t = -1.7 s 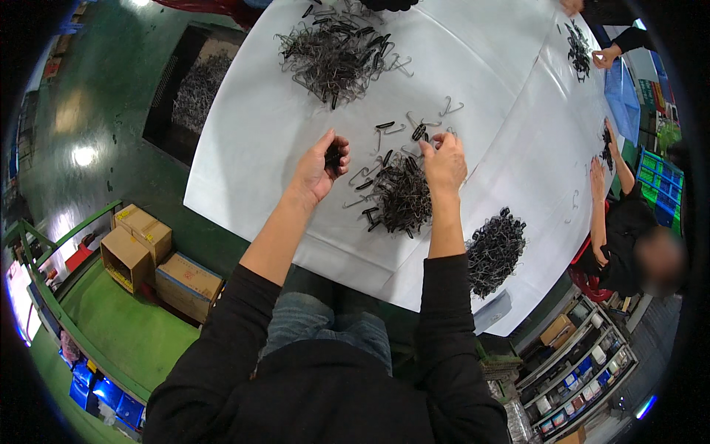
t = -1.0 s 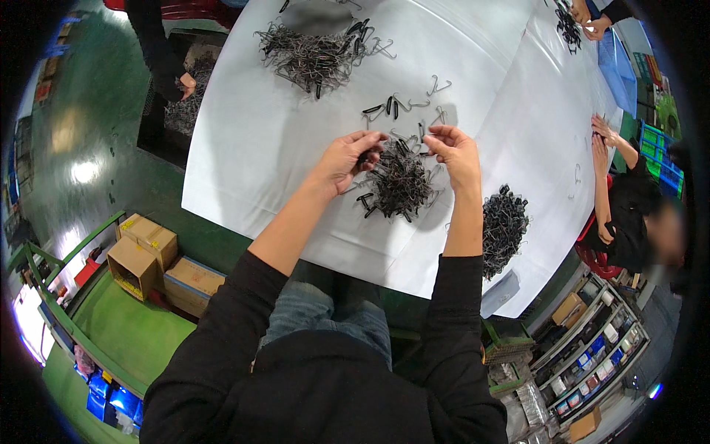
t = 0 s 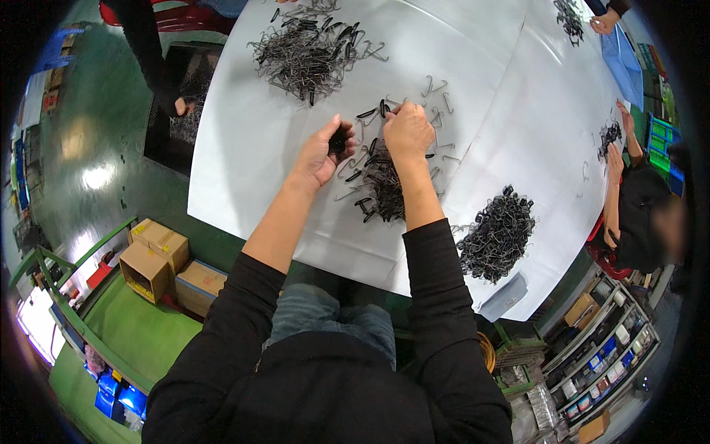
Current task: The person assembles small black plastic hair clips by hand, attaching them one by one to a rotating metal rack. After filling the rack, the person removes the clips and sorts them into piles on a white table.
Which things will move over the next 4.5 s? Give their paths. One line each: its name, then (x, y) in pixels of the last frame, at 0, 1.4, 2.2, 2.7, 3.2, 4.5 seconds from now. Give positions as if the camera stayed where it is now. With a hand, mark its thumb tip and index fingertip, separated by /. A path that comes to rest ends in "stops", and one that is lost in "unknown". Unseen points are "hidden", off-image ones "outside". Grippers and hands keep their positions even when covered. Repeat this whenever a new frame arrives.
bunch of black plastic clips: (338, 141) (323, 147) (327, 150) (339, 150) (341, 142) (333, 143)
single black plastic clip: (367, 113) (381, 121) hidden hidden hidden hidden
left hand: (338, 118)/(350, 124) (319, 125)/(336, 131) (323, 129)/(340, 137) (338, 127)/(354, 136) (338, 119)/(355, 127) (328, 120)/(346, 127)
right hand: (391, 115)/(399, 115) (383, 130)/(393, 130) (431, 92)/(441, 94) (432, 94)/(442, 96) (421, 85)/(432, 88) (365, 142)/(367, 135)

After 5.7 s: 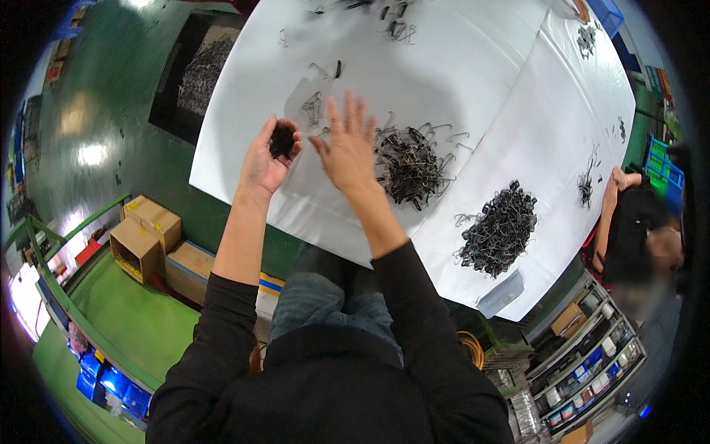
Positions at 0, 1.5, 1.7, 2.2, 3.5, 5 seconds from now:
bunch of black plastic clips: (282, 140) (264, 166) (254, 159) (284, 166) (314, 153) (347, 166)
heap of mixed wire hooks and black clips: (408, 165) (336, 147) (316, 147) stops
left hand: (272, 118)/(283, 126) (259, 143)/(273, 152) (251, 136)/(262, 145) (284, 144)/(299, 154) (308, 125)/(324, 139) (347, 138)/(366, 152)
right hand: (312, 139)/(331, 100) (300, 175)/(323, 143) (272, 186)/(281, 155) (406, 161)/(412, 156) (364, 141)/(368, 132) (404, 153)/(406, 147)

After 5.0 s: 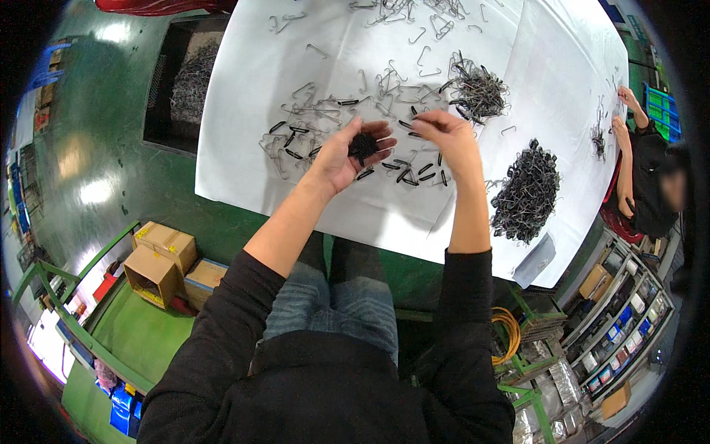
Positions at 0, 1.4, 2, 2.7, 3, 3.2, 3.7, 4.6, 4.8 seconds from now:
bunch of black plastic clips: (363, 145) (343, 164) (323, 157) (296, 164) (317, 150) (326, 148) (302, 145) (289, 158) (287, 157)
left hand: (358, 115)/(381, 128) (338, 138)/(360, 145) (310, 128)/(334, 137) (285, 133)/(305, 143) (312, 119)/(333, 125) (333, 116)/(342, 120) (284, 118)/(317, 124) (277, 133)/(301, 135) (269, 134)/(295, 134)
right hand: (420, 123)/(421, 118) (408, 144)/(415, 139) (372, 140)/(377, 136) (364, 102)/(370, 98) (371, 115)/(377, 111) (368, 129)/(374, 126) (366, 132)/(376, 130) (366, 130)/(372, 126) (346, 121)/(352, 116)

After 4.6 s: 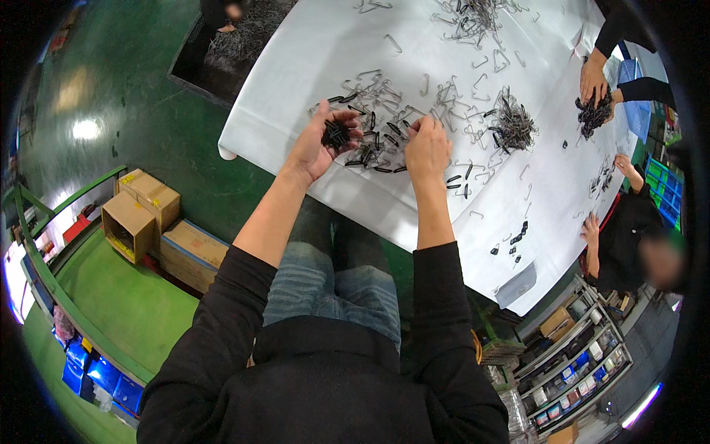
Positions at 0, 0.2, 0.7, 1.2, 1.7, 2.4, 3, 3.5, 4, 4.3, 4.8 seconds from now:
bunch of black plastic clips: (335, 133) (332, 132) (318, 131) (341, 133) (325, 131) (302, 128) (302, 124) (304, 121) (324, 132) (341, 136) (385, 146)
left hand: (331, 106)/(353, 115) (321, 104)/(347, 113) (319, 101)/(323, 120) (333, 102)/(355, 112) (311, 103)/(339, 114) (297, 105)/(314, 101) (290, 100)/(311, 101) (289, 95)/(307, 102) (313, 104)/(337, 111) (333, 107)/(348, 121) (385, 118)/(399, 134)
right hand: (410, 129)/(416, 127) (399, 115)/(405, 112) (413, 128)/(422, 127) (371, 130)/(376, 128) (396, 110)/(403, 111) (361, 94)/(366, 88) (340, 100)/(348, 94) (364, 115)/(370, 108) (387, 120)/(389, 112) (386, 127)/(396, 123) (454, 155)/(459, 158)

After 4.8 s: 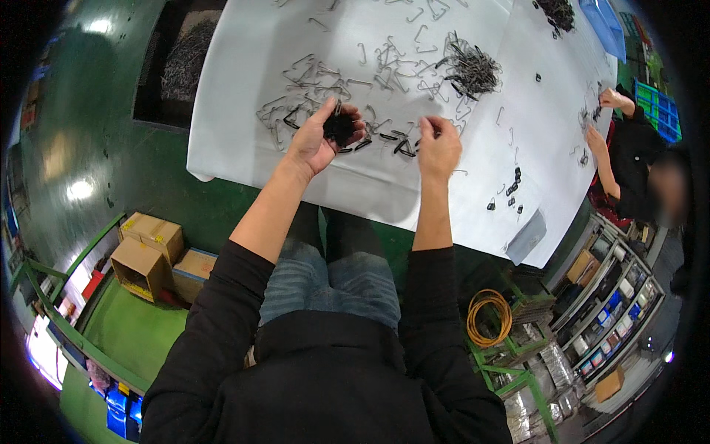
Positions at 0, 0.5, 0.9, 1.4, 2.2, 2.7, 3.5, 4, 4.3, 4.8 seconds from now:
bunch of black plastic clips: (338, 127) (365, 134) (313, 132) (321, 129) (363, 138) (366, 139) (334, 135) (325, 138) stops
left hand: (331, 99)/(349, 111) (361, 103)/(380, 119) (302, 100)/(314, 117) (313, 99)/(326, 112) (358, 108)/(375, 124) (360, 110)/(380, 123) (328, 104)/(342, 118) (316, 107)/(334, 122) (317, 111)/(332, 124) (322, 112)/(336, 127)
right hand: (415, 116)/(423, 118) (413, 130)/(420, 132) (354, 88)/(363, 84) (365, 98)/(372, 94) (428, 147)/(436, 150) (411, 135)/(418, 140) (444, 121)/(445, 112) (428, 95)/(434, 92) (452, 117)/(450, 115) (418, 153)/(422, 146)

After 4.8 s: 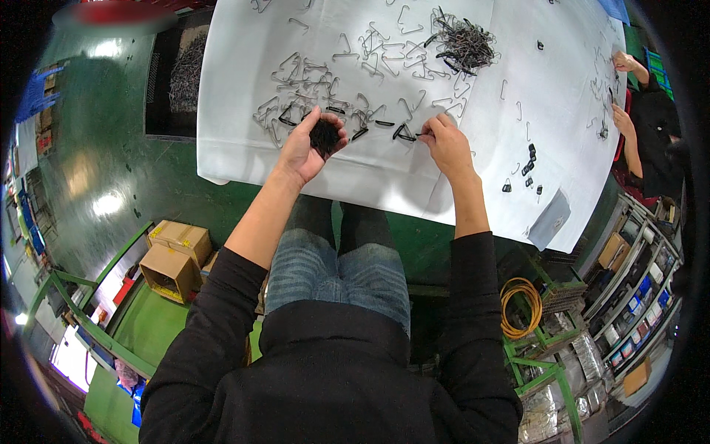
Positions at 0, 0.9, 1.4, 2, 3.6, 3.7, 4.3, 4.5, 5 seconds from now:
bunch of black plastic clips: (324, 135) (317, 139) (313, 140) (315, 145) (268, 168) (269, 167) (272, 161) stops
left hand: (316, 107)/(331, 119) (304, 111)/(321, 123) (301, 111)/(318, 123) (303, 117)/(320, 129) (250, 144)/(267, 152) (251, 145)/(268, 152) (255, 138)/(272, 146) stops
right hand: (423, 137)/(426, 130) (410, 139)/(411, 130) (406, 128)/(405, 124) (403, 128)/(409, 124) (353, 111)/(360, 105) (349, 114)/(356, 109) (371, 125)/(373, 119) (366, 137)/(369, 129) (374, 136)/(374, 132)

